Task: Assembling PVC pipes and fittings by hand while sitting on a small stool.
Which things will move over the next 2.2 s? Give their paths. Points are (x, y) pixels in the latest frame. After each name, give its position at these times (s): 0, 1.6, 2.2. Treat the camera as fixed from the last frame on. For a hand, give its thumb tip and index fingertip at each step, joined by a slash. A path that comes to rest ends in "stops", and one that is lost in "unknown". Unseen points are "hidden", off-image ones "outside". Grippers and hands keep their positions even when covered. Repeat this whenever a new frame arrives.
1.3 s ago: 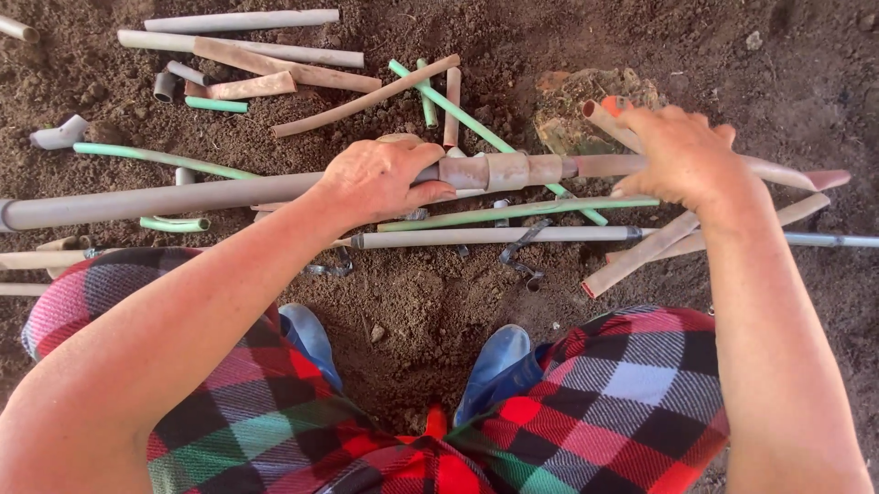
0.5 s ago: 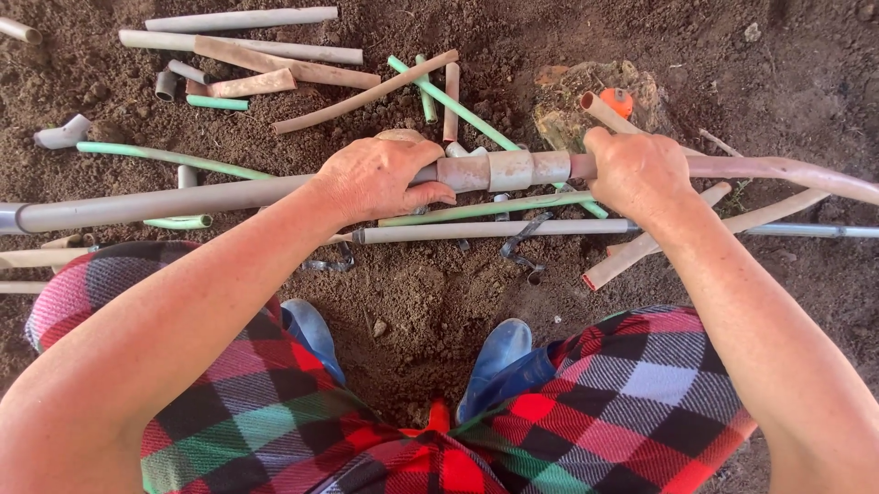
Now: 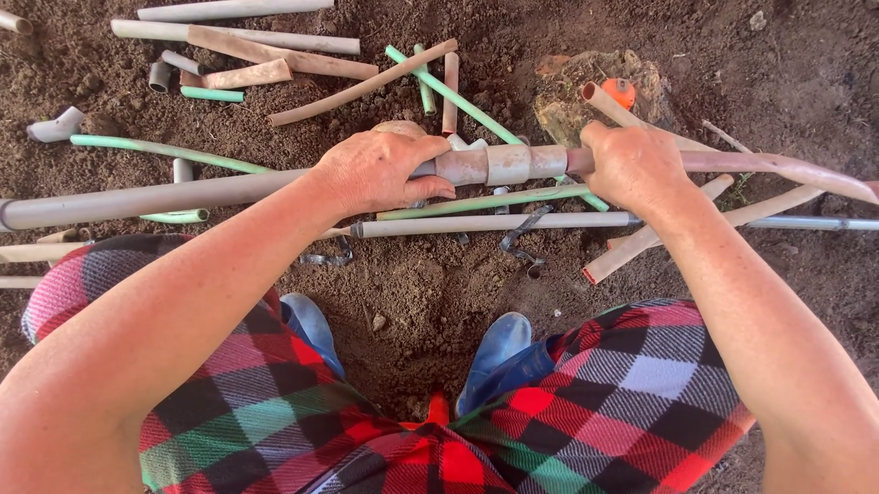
long gray PVC pipe assembly with elbow and couplings: (415, 170) (459, 185) (442, 194)
left hand: (458, 185)/(448, 151) (459, 212)/(454, 172) (475, 226)/(460, 188)
right hand: (584, 171)/(591, 164) (509, 205)/(510, 192) (494, 207)/(496, 187)

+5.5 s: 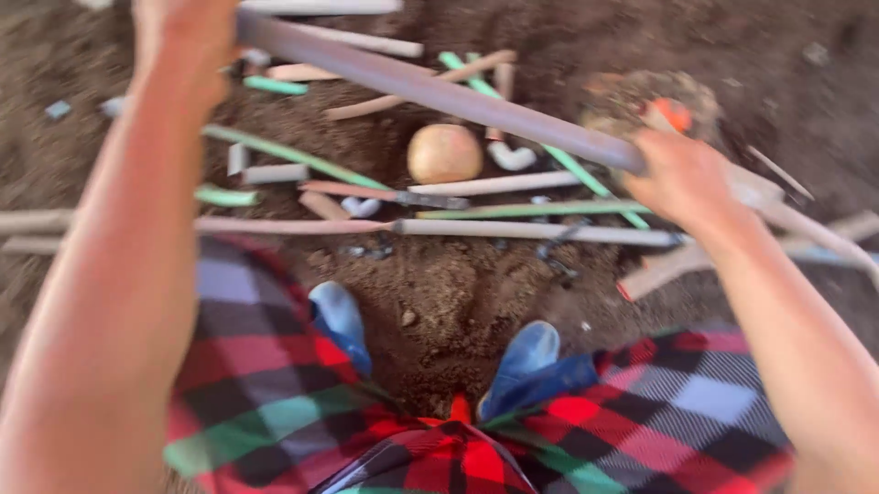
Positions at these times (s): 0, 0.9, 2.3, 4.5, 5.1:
long gray PVC pipe assembly with elbow and couplings: (591, 145) (633, 137) (590, 211) (580, 204) (580, 204)
right hand: (629, 180)/(645, 165) (668, 173)/(668, 152) (650, 183)/(660, 186) (605, 303)/(608, 291) (429, 252)/(430, 244)

